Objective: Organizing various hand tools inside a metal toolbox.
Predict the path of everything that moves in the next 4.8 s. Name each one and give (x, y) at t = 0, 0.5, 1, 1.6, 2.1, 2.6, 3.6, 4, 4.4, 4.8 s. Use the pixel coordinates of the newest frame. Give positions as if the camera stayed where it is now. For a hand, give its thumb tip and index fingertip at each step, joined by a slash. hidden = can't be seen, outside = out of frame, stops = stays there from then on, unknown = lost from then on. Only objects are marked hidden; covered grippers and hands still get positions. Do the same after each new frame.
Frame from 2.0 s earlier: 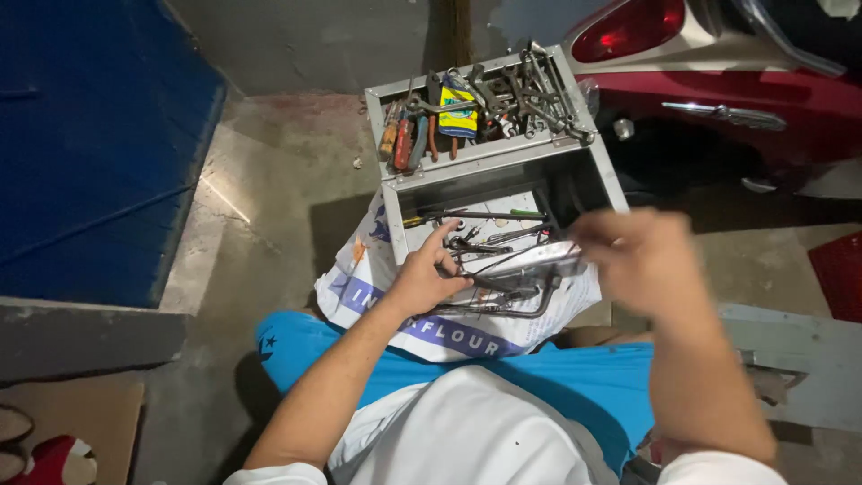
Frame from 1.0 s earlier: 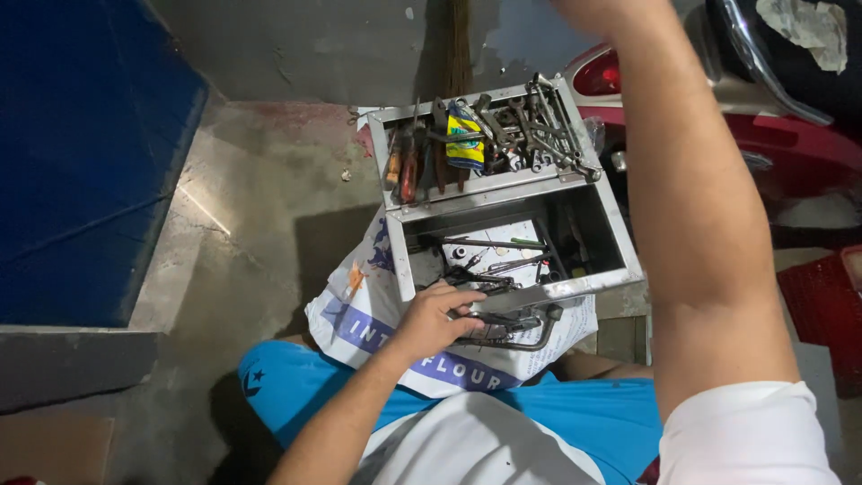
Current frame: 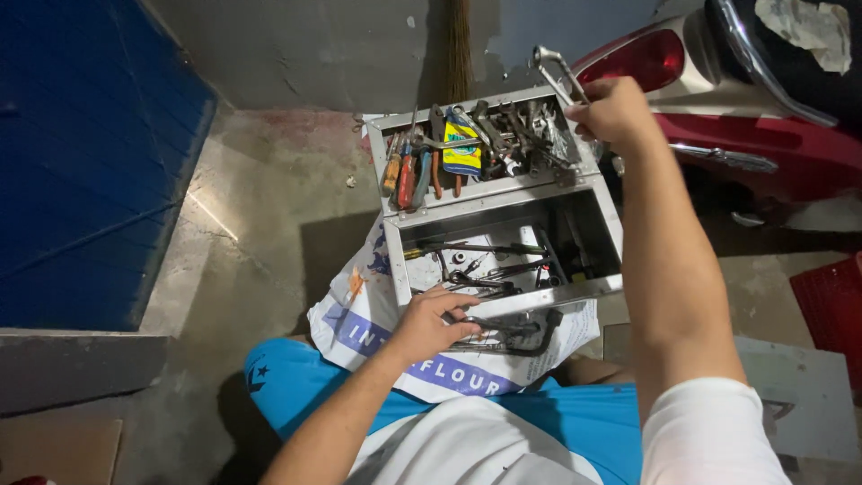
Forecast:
gray metal toolbox: (496, 205) (500, 209) (514, 209) (515, 213) (509, 208) (508, 201) (495, 192) (493, 193) stops
bunch of long ring wrenches: (563, 81) (532, 370) (467, 355) (479, 348) stops
left hand: (474, 334)/(476, 303) (472, 327)/(475, 303) (465, 337)/(477, 320) (467, 334)/(478, 310) (420, 290)/(400, 258) (417, 279)/(411, 244) (425, 284)/(391, 248) (432, 290)/(399, 250) (426, 253)/(371, 208) (444, 263)/(402, 217)
right hand: (566, 115)/(574, 106) (565, 387)/(543, 356) (483, 369)/(471, 351) (505, 350)/(494, 325) (583, 281)/(627, 265) (594, 251)/(637, 227) (585, 239)/(630, 198) (581, 150)/(587, 132) (542, 144)/(548, 136) (564, 140)/(568, 136)

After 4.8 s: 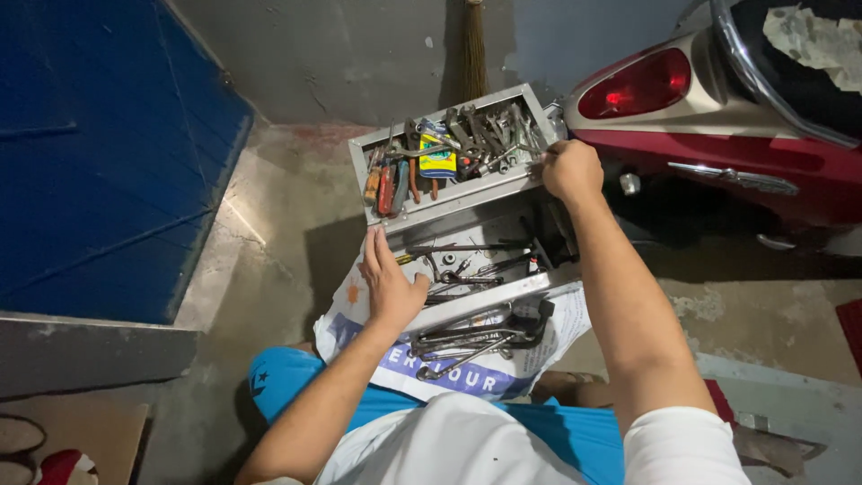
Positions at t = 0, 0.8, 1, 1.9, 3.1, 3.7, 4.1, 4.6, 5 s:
bunch of assorted steel wrenches: (480, 143) (480, 143) (480, 143) (473, 134) (496, 155) (465, 340) (456, 347) (451, 348) (463, 345)
right hand: (543, 155)/(550, 151) (367, 195)/(404, 172) (409, 163)/(430, 149) (468, 150)/(467, 122) (509, 195)/(496, 165) (501, 363)/(476, 348) (491, 354)/(476, 332) (473, 365)/(472, 327) (497, 265)/(495, 252)

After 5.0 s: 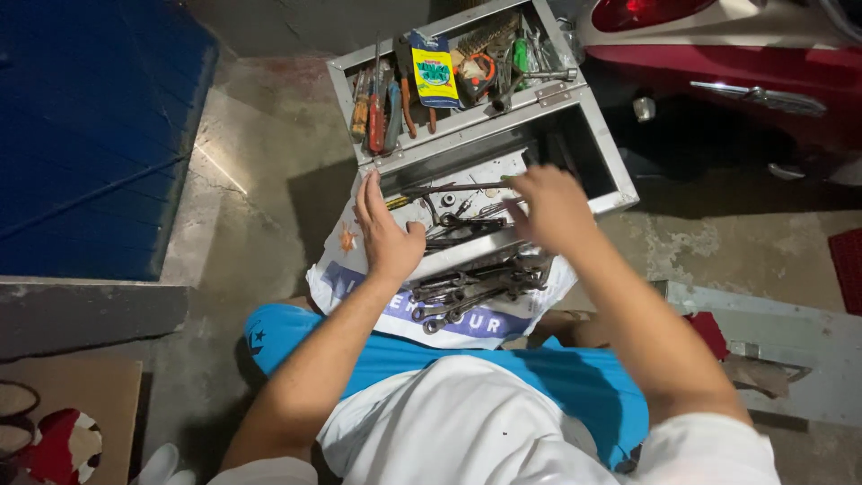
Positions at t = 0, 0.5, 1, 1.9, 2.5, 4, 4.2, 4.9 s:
T-handle socket wrench: hidden hidden hidden hidden (484, 214) (608, 262) (582, 276) (492, 284)
right hand: (510, 205)/(508, 192) (501, 198)/(498, 192) (477, 220)/(474, 210) (553, 273)/(532, 257) (518, 184)/(514, 172) (655, 273)/(638, 254) (630, 284)/(616, 269) (516, 292)/(510, 283)

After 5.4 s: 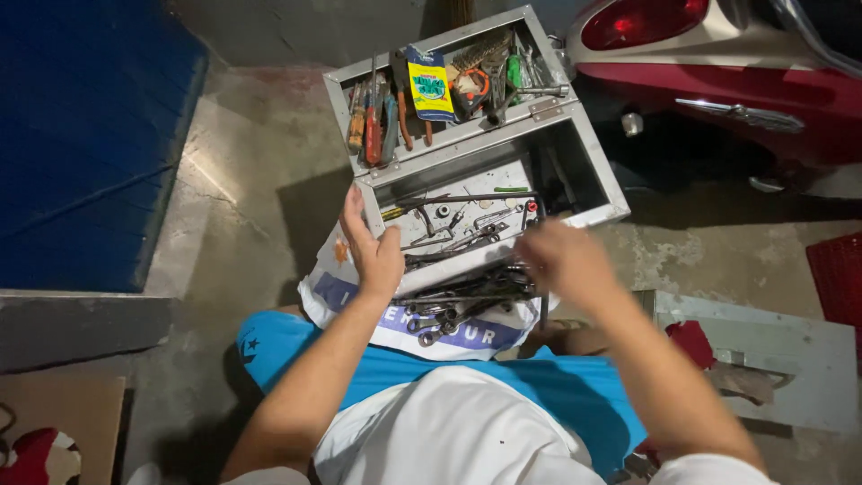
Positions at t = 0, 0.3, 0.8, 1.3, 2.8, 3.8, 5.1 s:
gray metal toolbox: (471, 148) (467, 143) (454, 140) (454, 151) (471, 156) (474, 150) (477, 138)
bunch of screwdrivers: (373, 127) (373, 127) (359, 106) (374, 113) (540, 217) (473, 293) (504, 271)
left hand: (391, 227)/(354, 190) (391, 221)/(354, 190) (392, 233)/(346, 193) (395, 237)/(347, 196) (389, 221)/(348, 193) (387, 226)/(337, 202) (438, 236)/(440, 232)
right hand: (520, 256)/(520, 242) (504, 180)/(499, 168) (325, 130)/(372, 79) (355, 142)/(389, 87) (584, 270)/(555, 231) (493, 312)/(482, 292) (517, 206)/(511, 192)

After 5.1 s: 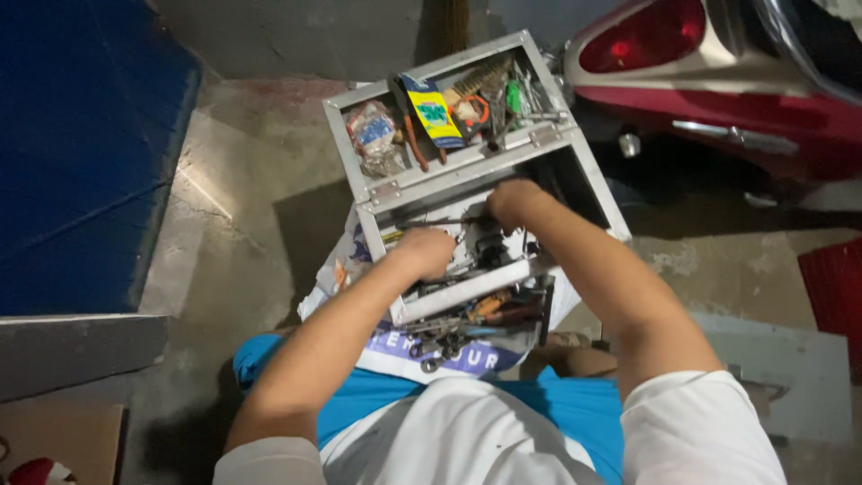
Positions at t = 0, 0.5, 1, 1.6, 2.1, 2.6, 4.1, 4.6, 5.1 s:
bunch of slim steel wrenches: (444, 279) (447, 286) (446, 283) (448, 219) (635, 146) (548, 303) (496, 304) (489, 320) (489, 320)
yellow and blue packet: (432, 113) (432, 113) (432, 113) (432, 113) (432, 113) (432, 113) (441, 101) (338, 124) (369, 283)
left hand: (431, 265)/(434, 260) (445, 275)/(443, 267) (455, 275)/(457, 270) (468, 220)/(472, 206) (656, 209)/(650, 189) (406, 248)/(398, 217) (434, 118)/(423, 115) (323, 161)/(303, 130) (361, 303)/(360, 290)
right hand: (511, 233)/(505, 218) (523, 254)/(518, 242) (534, 253)/(522, 225) (642, 295)/(639, 274) (608, 228)/(628, 192) (587, 332)/(589, 308) (527, 327)/(521, 312) (573, 346)/(576, 335) (564, 349)/(562, 337)

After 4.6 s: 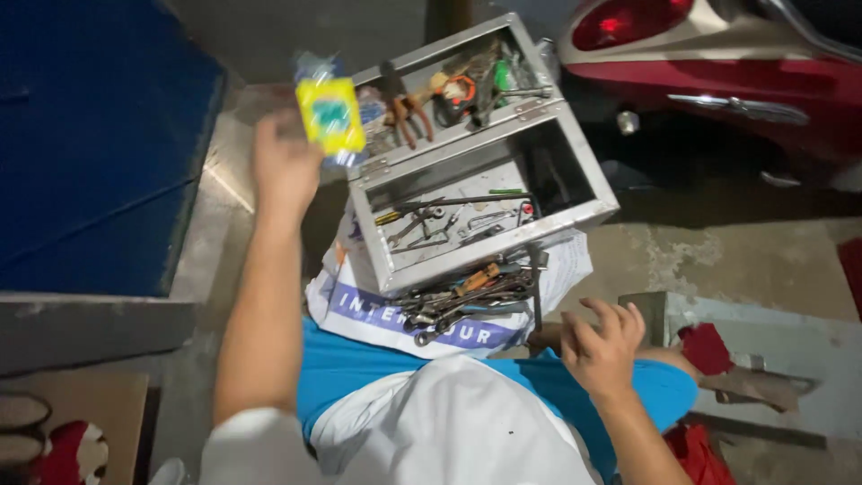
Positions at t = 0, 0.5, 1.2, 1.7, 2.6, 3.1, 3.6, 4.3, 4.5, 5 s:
yellow and blue packet: (330, 113) (368, 270) stops
orange-handled pliers: (403, 108) (403, 108) (409, 97) (408, 125) (349, 273) (355, 278) (360, 311) hidden hidden hidden
bunch of small open-end wrenches: hidden (496, 90) (496, 90) (496, 90) (504, 73) (510, 78) (526, 71) (323, 234) (329, 231) (436, 227)
Y-shaped socket wrench: (501, 94) (501, 94) (501, 94) (501, 94) (537, 99) (537, 102) (523, 114) (296, 253) (290, 273) (345, 274)
left hand: (318, 149)/(299, 121) (362, 289)/(362, 277) (438, 117)/(390, 89) (400, 157)/(379, 122) (372, 309)/(345, 288) (371, 304)/(341, 265) (358, 275)/(326, 243) (311, 249)/(328, 241) (298, 266)/(311, 260) (364, 274)/(362, 274)
right hand: (565, 329)/(567, 316) (553, 330)/(549, 317) (622, 339)/(628, 326) (625, 329)/(630, 317) (483, 100)/(506, 82) (490, 106)/(517, 91) (520, 105)/(534, 106) (339, 279)/(348, 279) (347, 274)/(358, 278) (437, 264)/(457, 280)

